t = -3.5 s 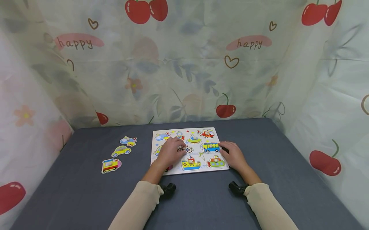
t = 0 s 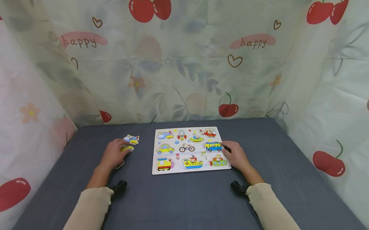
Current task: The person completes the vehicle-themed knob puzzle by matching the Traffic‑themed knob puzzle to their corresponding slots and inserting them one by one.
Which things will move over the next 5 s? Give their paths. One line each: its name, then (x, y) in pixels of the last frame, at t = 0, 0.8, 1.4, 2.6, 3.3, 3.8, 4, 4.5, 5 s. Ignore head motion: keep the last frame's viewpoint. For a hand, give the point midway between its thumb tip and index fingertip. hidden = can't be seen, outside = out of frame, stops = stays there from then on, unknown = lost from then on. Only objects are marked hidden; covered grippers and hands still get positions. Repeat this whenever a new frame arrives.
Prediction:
yellow car puzzle piece: (126, 149) (126, 149) (128, 148) (148, 149) (159, 150) (164, 150) stops
left hand: (132, 146) (127, 144) (127, 144) (149, 146) (158, 147) (163, 147) (164, 146) stops

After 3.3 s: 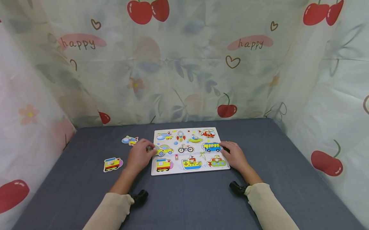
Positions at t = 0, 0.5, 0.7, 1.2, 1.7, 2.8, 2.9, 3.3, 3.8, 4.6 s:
yellow car puzzle piece: (158, 151) (163, 150) stops
left hand: (157, 148) (162, 147) (163, 147) (165, 146) (166, 147) (160, 143) (158, 142) (148, 141) (141, 139) (134, 139)

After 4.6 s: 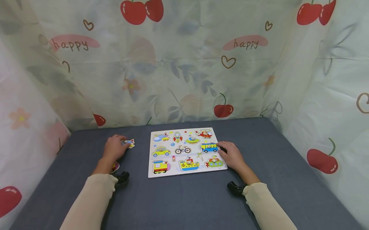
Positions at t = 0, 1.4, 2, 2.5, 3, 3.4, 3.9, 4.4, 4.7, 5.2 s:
blue and yellow airplane puzzle piece: (127, 143) (135, 140) (145, 138) (151, 137) (157, 134) (161, 134) (162, 135) stops
left hand: (131, 141) (136, 139) (145, 137) (150, 136) (157, 134) (161, 132) (162, 134) stops

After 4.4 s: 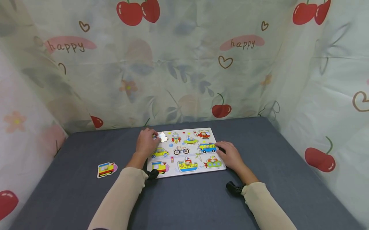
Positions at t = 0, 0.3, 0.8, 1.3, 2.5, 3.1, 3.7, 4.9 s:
left hand: (160, 136) (161, 137) (161, 137) (159, 136) (144, 146) (134, 154) (121, 163) (110, 167)

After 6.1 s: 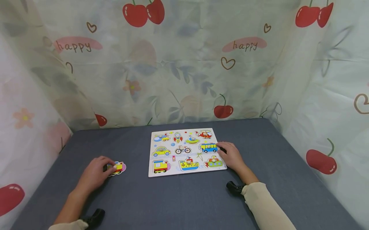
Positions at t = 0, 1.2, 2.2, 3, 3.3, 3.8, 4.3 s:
red and yellow train puzzle piece: (117, 169) (139, 171) (153, 169) (161, 167) (162, 167) (162, 167) hidden
left hand: (118, 166) (140, 168) (154, 167) (162, 164) stops

